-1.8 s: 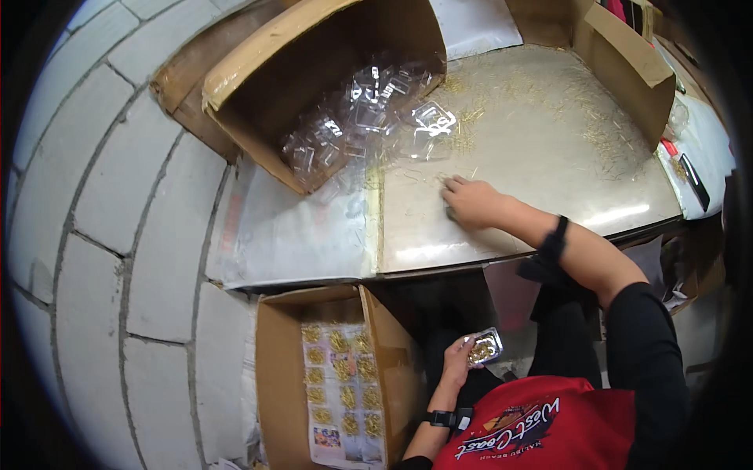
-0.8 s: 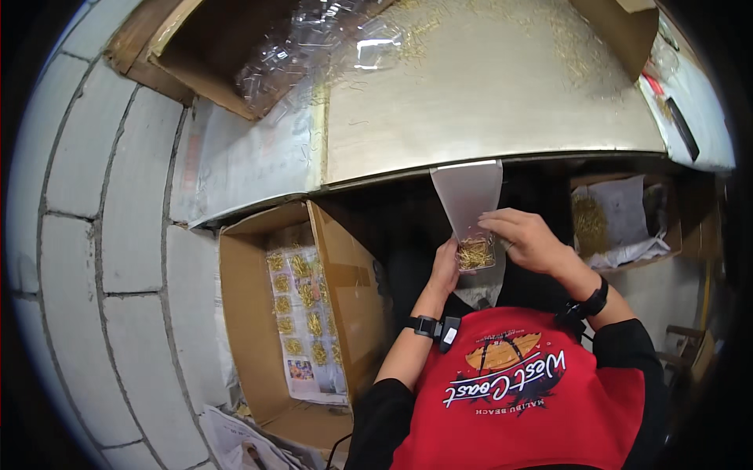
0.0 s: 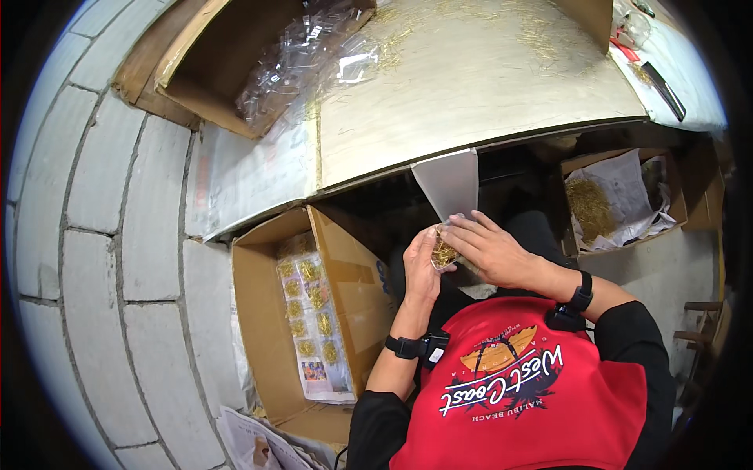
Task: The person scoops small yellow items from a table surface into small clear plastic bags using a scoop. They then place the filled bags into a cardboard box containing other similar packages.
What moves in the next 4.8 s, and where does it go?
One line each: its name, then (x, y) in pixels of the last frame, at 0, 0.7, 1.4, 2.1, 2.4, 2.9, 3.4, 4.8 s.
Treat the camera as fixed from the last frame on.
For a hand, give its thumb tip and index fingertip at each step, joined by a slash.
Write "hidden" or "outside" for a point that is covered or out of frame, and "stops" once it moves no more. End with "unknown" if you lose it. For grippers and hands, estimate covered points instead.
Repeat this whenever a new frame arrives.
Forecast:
small clear plastic box: (444, 248) (445, 251) (450, 250) (452, 244) (456, 246) (393, 252) (298, 378) hidden
left hand: (429, 231)/(442, 227) (429, 231)/(439, 223) (426, 235)/(436, 225) (419, 229)/(435, 223) (416, 230)/(445, 224) (368, 236)/(390, 229) (311, 367)/(314, 365) (347, 93)/(336, 77)
right hand: (468, 258)/(449, 235) (462, 263)/(444, 231) (455, 255)/(439, 226) (470, 234)/(461, 212) (490, 218)/(482, 201) (470, 214)/(461, 202) (471, 239)/(463, 230) (494, 77)/(497, 55)

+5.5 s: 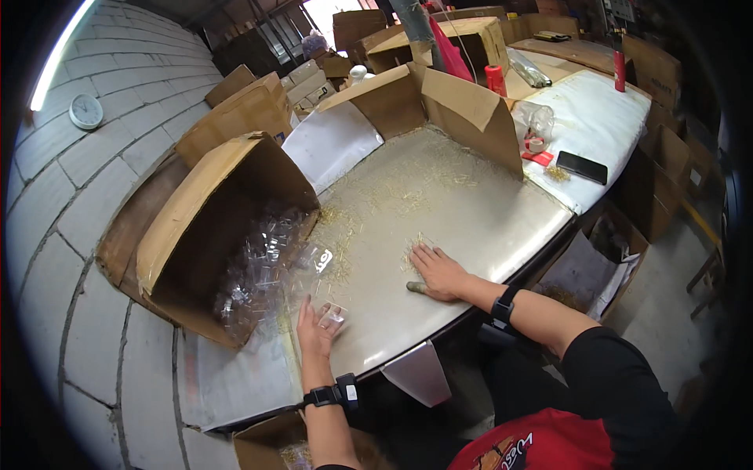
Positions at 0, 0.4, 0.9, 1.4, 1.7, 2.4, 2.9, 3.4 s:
small clear plastic box: (331, 316) (377, 360) (410, 425) (448, 407) stops
bunch of gold paper clips: (416, 251) (427, 267) (427, 267) (386, 288) (428, 399) (455, 411) stops
left hand: (311, 305)/(313, 297) (360, 371)/(357, 347) (387, 421)/(399, 415) (418, 395)/(440, 390) (420, 396)/(444, 391) (427, 399)/(447, 394) (440, 404)/(443, 400) (432, 398)/(442, 393)
right hand: (411, 285)/(413, 255) (389, 343)/(391, 335) (433, 347)/(429, 331) (385, 317)/(379, 299) (410, 371)/(392, 357) (444, 413)/(433, 408) (359, 288)/(346, 280) (382, 322)/(374, 307)

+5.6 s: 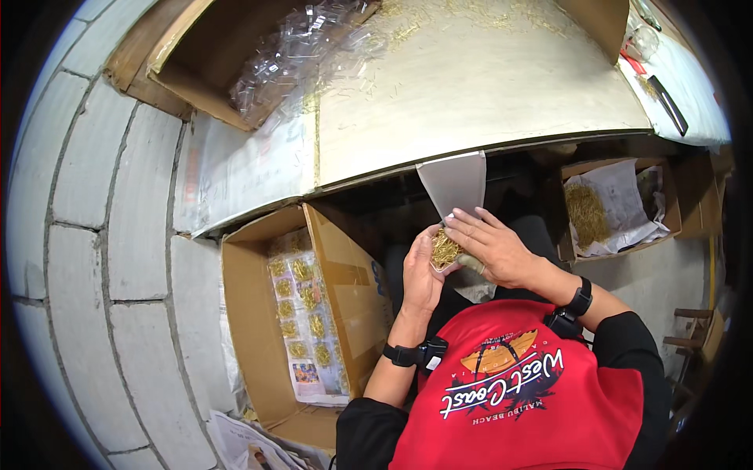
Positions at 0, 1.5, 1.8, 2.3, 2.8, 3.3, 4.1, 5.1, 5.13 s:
small clear plastic box: (445, 249) (447, 251) (443, 248) (418, 258) (286, 358) (327, 380) stops
small clear plastic box: hidden hidden hidden hidden hidden hidden (346, 72) (354, 121) (353, 126)
bunch of gold paper clips: (444, 249) (445, 251) (442, 249) (422, 257) (294, 354) hidden hidden hidden hidden
left hand: (427, 239)/(439, 226) (423, 242)/(436, 233) (416, 241)/(433, 231) (386, 246)/(408, 237) (274, 358)/(280, 352) (315, 367)/(317, 365) (354, 83)/(345, 74) (328, 117)/(340, 104) (326, 126)/(342, 110)
right hand: (464, 257)/(451, 226) (473, 239)/(465, 231) (475, 241)/(463, 221) (441, 270)/(417, 236) (476, 221)/(449, 203) (474, 231)/(451, 216) (457, 38)/(472, 26) (382, 102)/(381, 78) (377, 108)/(372, 86)

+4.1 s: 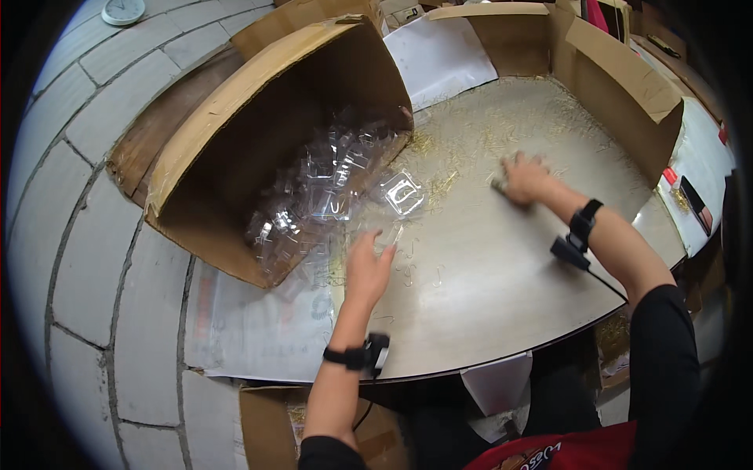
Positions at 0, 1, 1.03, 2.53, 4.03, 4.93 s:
small clear plastic box: (376, 235) (391, 314) (391, 322) (500, 412) (450, 424) (454, 415)
left hand: (386, 251)/(375, 236) (363, 316)/(374, 287) (362, 329)/(377, 297) (473, 397)/(494, 392) (436, 418)/(441, 411) (430, 411)/(444, 404)
right hand: (496, 182)/(509, 160) (418, 276)/(415, 242) (413, 283)/(406, 252) (525, 406)/(509, 396) (419, 348)/(408, 326) (345, 344)/(334, 339)

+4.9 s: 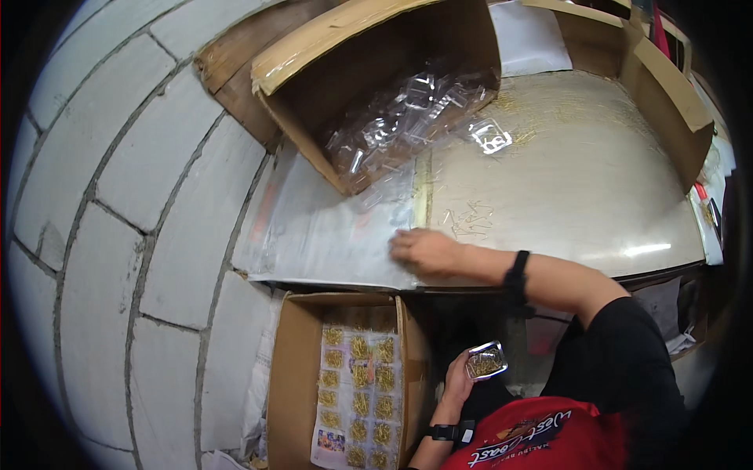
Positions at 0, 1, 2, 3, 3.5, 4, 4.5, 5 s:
small clear plastic box: (485, 361) (524, 358) (530, 380) (527, 365) (529, 361) (533, 361) (527, 364) (526, 364)
left hand: (464, 352)/(478, 348) (512, 339)/(524, 340) (520, 364)/(532, 360) (514, 346)/(525, 342) (513, 359)/(520, 342) (534, 373)/(528, 342) (514, 353)/(519, 345) (514, 356)/(516, 345)
right hand: (412, 260)/(401, 254) (511, 272)/(503, 251) (547, 362)/(541, 354) (541, 370)/(541, 346) (573, 340)/(566, 328) (552, 349)/(550, 350) (549, 354)/(547, 359) (548, 357)/(547, 356)

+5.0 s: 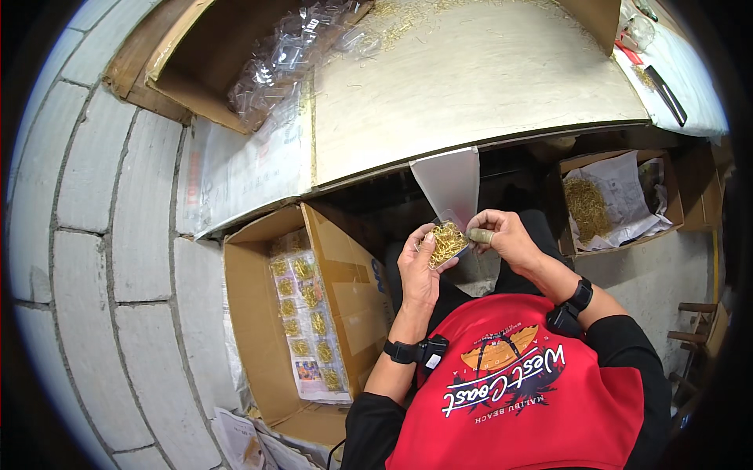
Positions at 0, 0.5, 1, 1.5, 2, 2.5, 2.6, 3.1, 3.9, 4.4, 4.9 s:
small clear plastic box: (447, 243) (449, 242) (452, 244) (453, 248) (443, 240) (427, 250) (421, 264) (301, 289) hidden hidden hidden
left hand: (430, 236)/(433, 226) (436, 233)/(439, 225) (436, 233)/(441, 226) (442, 235)/(445, 228) (429, 233)/(434, 225) (399, 238)/(420, 226) (395, 239)/(412, 227) (270, 294)/(290, 281) (307, 374)/(306, 372) (246, 285)/(246, 279) (374, 72)/(370, 63)
right hand: (470, 233)/(469, 232) (475, 233)/(473, 224) (477, 227)/(468, 218) (465, 226)/(462, 220) (466, 231)/(455, 206) (425, 270)/(407, 222) (423, 280)/(400, 234) (367, 258)/(340, 199) (448, 188)/(412, 162) (509, 18)/(517, 14) (417, 59)/(417, 40)

